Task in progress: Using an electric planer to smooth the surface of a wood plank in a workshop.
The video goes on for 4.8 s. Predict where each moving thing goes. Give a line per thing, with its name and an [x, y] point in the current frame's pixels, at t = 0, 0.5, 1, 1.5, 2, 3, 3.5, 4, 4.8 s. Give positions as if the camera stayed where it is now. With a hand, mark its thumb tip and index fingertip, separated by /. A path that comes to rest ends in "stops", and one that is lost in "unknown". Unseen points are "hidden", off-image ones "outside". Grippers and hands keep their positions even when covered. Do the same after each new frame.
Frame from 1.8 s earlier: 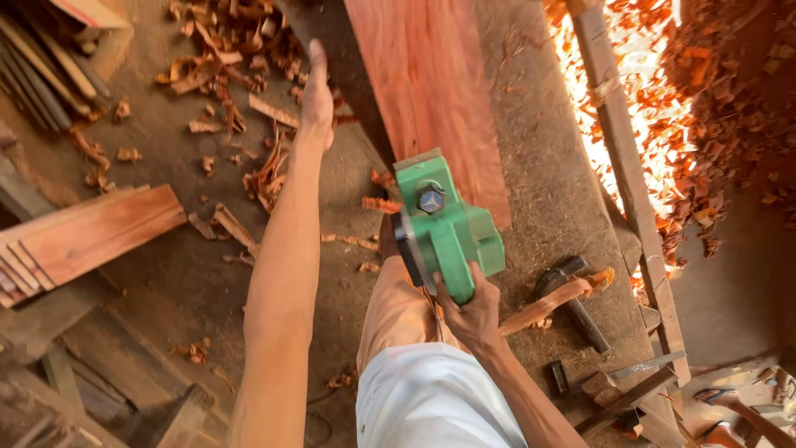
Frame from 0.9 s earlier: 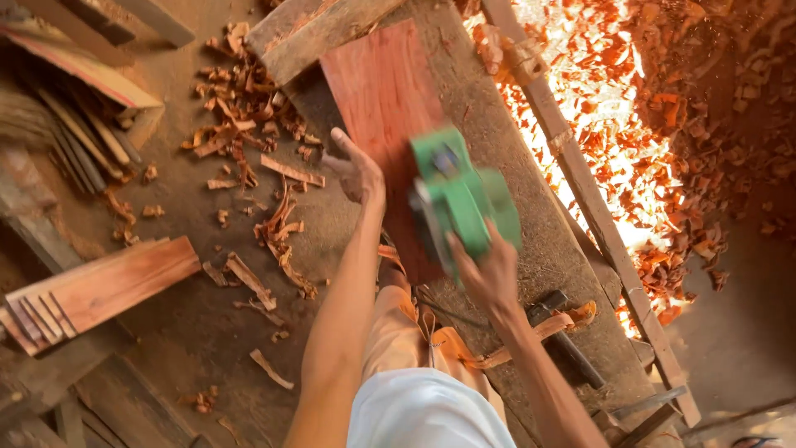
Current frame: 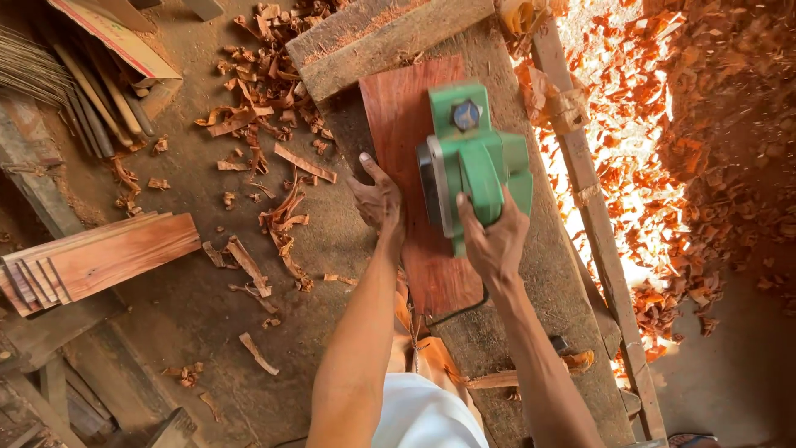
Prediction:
green electric planer: [473, 168] [458, 70] [491, 309] [484, 222] [464, 79] [455, 249] [433, 112] [511, 278] outside
reddish wood plank: [420, 187] [431, 186] [423, 172] [420, 179] [426, 190] [427, 174] [418, 192] [416, 178] [435, 266]
left hand: [364, 156]/[347, 175] [365, 156]/[344, 177] [363, 152]/[342, 176] [363, 157]/[339, 175] [364, 154]/[345, 176] [345, 140]/[354, 162] [345, 139]/[358, 173] [410, 285]/[372, 249] [396, 394]/[371, 368]
right hand: [464, 196]/[474, 198] [442, 90]/[457, 89] [482, 350]/[488, 352] [475, 253]/[479, 257] [453, 93]/[466, 97] [449, 288]/[457, 295] [419, 141]/[433, 139] [497, 317]/[517, 291] outside

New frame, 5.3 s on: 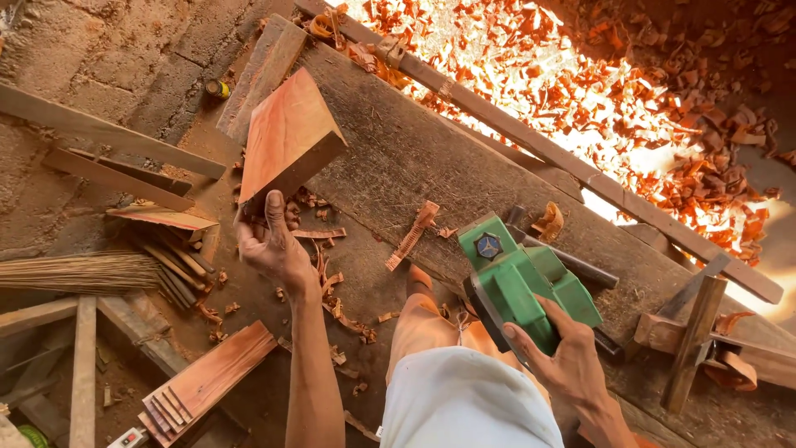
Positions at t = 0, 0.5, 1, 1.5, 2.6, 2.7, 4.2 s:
green electric planer: [525, 289] [515, 278] [499, 289] [500, 284] [412, 217] [406, 212] [409, 209]
reddish wood plank: [291, 139] [314, 152] [341, 184] [333, 181] [346, 166] stops
left hand: [273, 197]/[263, 196] [289, 215]/[295, 211] [342, 264]/[358, 269] [373, 253]/[381, 248] [348, 222]/[362, 225] [346, 221]/[361, 223] [348, 223]/[371, 232]
right hand: [508, 331]/[526, 300] [503, 317]/[516, 291] [487, 311]/[506, 292] [490, 309]/[512, 290] [412, 245]/[421, 243] [406, 239]/[415, 239] [411, 236]/[419, 237]

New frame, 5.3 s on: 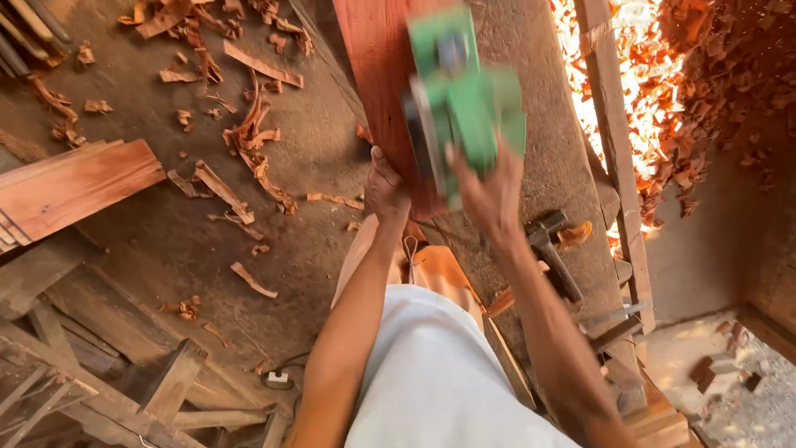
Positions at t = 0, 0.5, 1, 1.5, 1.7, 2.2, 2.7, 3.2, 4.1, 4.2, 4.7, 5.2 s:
green electric planer: [465, 109] [478, 195] outside [449, 215] [447, 212] [424, 115] outside [465, 204] outside [528, 29] [571, 182] [606, 218]
reddish wood plank: [398, 81] [404, 75] [406, 87] [410, 68] [410, 68] [407, 67] [405, 81] [406, 59] [399, 86] [388, 79] [397, 137] [394, 118]
left hand: [379, 151]/[388, 153] [382, 155]/[393, 176] [384, 154]/[395, 168] [340, 182]/[389, 170] [341, 183]/[391, 174] [384, 187]/[394, 175] [389, 185]/[394, 171] [388, 181]/[398, 175] [388, 188]/[392, 174] [365, 201]/[371, 189] [362, 288]/[312, 225] [361, 277]/[317, 216]
right hand: [453, 148]/[462, 142] [469, 229]/[474, 233] [445, 22]/[457, 29] [444, 246]/[448, 240] [439, 250]/[446, 252] [416, 151]/[427, 154] outside [456, 241]/[461, 240] outside [509, 53]/[522, 33] [579, 170]/[551, 167] [495, 120]/[559, 40]

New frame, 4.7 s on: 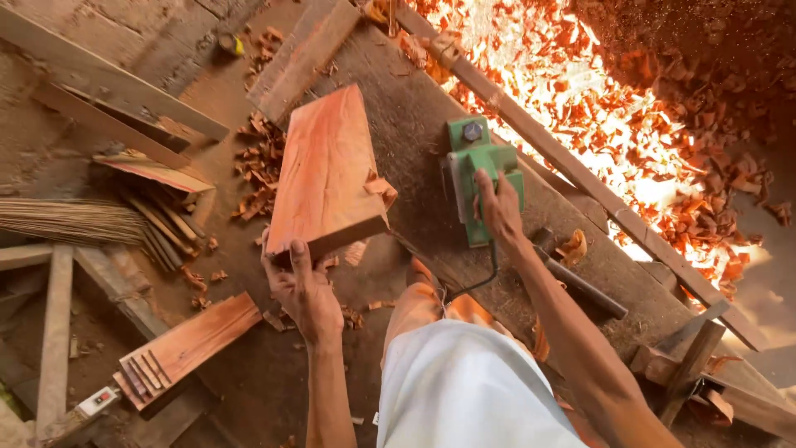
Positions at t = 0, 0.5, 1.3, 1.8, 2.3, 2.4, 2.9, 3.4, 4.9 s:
green electric planer: [483, 180] [486, 184] [471, 187] [454, 194] [453, 192] [451, 192] [461, 184] [470, 215] [465, 259]
reddish wood plank: [326, 177] [313, 164] [309, 164] [319, 159] [320, 155] [320, 155] [348, 181] [362, 153] [360, 160]
left hand: [294, 245]/[274, 226] [269, 214]/[262, 207] [280, 214]/[265, 208] [308, 215]/[276, 207] [308, 213]/[276, 202] [308, 211]/[276, 201] [377, 255]/[330, 243] [419, 252]/[385, 240] [322, 147]/[321, 186]
right hand: [481, 169]/[477, 180] [374, 147]/[376, 95] [466, 188]/[476, 179] [461, 190]/[466, 185] [464, 189]/[466, 184] [463, 189]/[465, 183] [468, 191]/[473, 184] [485, 236]/[491, 223] [445, 283]/[458, 273]

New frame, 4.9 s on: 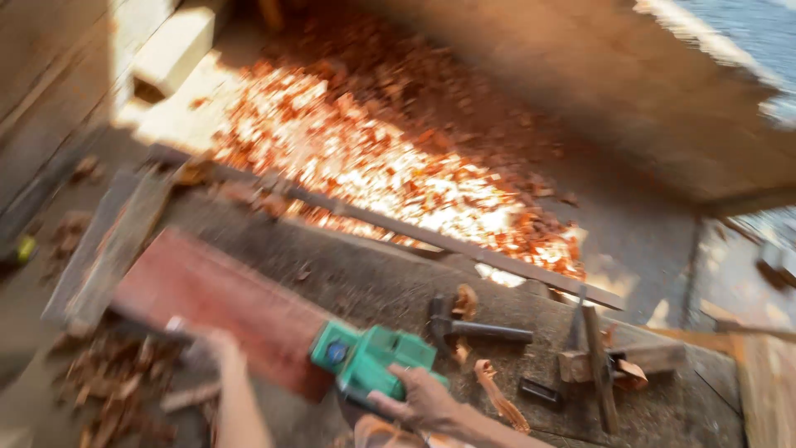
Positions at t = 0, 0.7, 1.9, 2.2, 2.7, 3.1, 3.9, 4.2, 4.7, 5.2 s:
green electric planer: [379, 366] [319, 327] [297, 320] [347, 344] [258, 296] [157, 252] [334, 385] [299, 365] [203, 316] [204, 325]
reddish wood plank: [230, 311] [243, 306] [256, 311] [255, 308] [250, 307] [252, 303] [267, 301] stops
left hand: [176, 318]/[192, 361] [170, 320]/[175, 342] [178, 326]/[173, 354] [181, 325]/[189, 346] [183, 328]/[178, 356] [172, 322]/[178, 353] [245, 435]/[303, 393] [245, 433]/[303, 393] [246, 426]/[304, 390] [232, 434]/[291, 393]
right hand: [373, 400]/[382, 379] [331, 350]/[342, 345] [307, 336]/[318, 335] [363, 367]/[374, 367] [268, 309]/[283, 315] [151, 247]/[175, 247] [353, 419]/[363, 415] [315, 397]/[325, 395] [211, 338]/[222, 331] [200, 347]/[214, 328]

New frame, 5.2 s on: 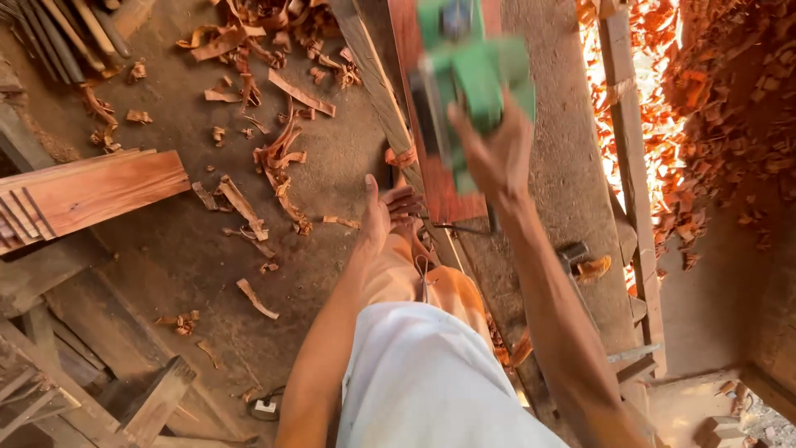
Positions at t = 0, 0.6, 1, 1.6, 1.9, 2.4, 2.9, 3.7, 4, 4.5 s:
green electric planer: [468, 87] [456, 238] [444, 195] [422, 21] [438, 33] [452, 228] [439, 130] [460, 57] [479, 241] [478, 176]
left hand: [364, 177]/[412, 185] [340, 240]/[357, 248] [329, 220]/[348, 232] [321, 212]/[343, 222] [331, 218]/[352, 226] [334, 225]/[352, 237] [324, 211]/[344, 222] [330, 199]/[350, 212] [362, 198]/[376, 213] [346, 201]/[361, 215]
right hand: [451, 105]/[467, 96] [445, 275]/[455, 276] [431, 233]/[443, 237] [399, 43]/[417, 43] [406, 53]/[426, 47] [439, 264]/[449, 267] [423, 169]/[435, 171] [432, 86]/[447, 68] [464, 273]/[473, 272] [465, 213]/[475, 219]

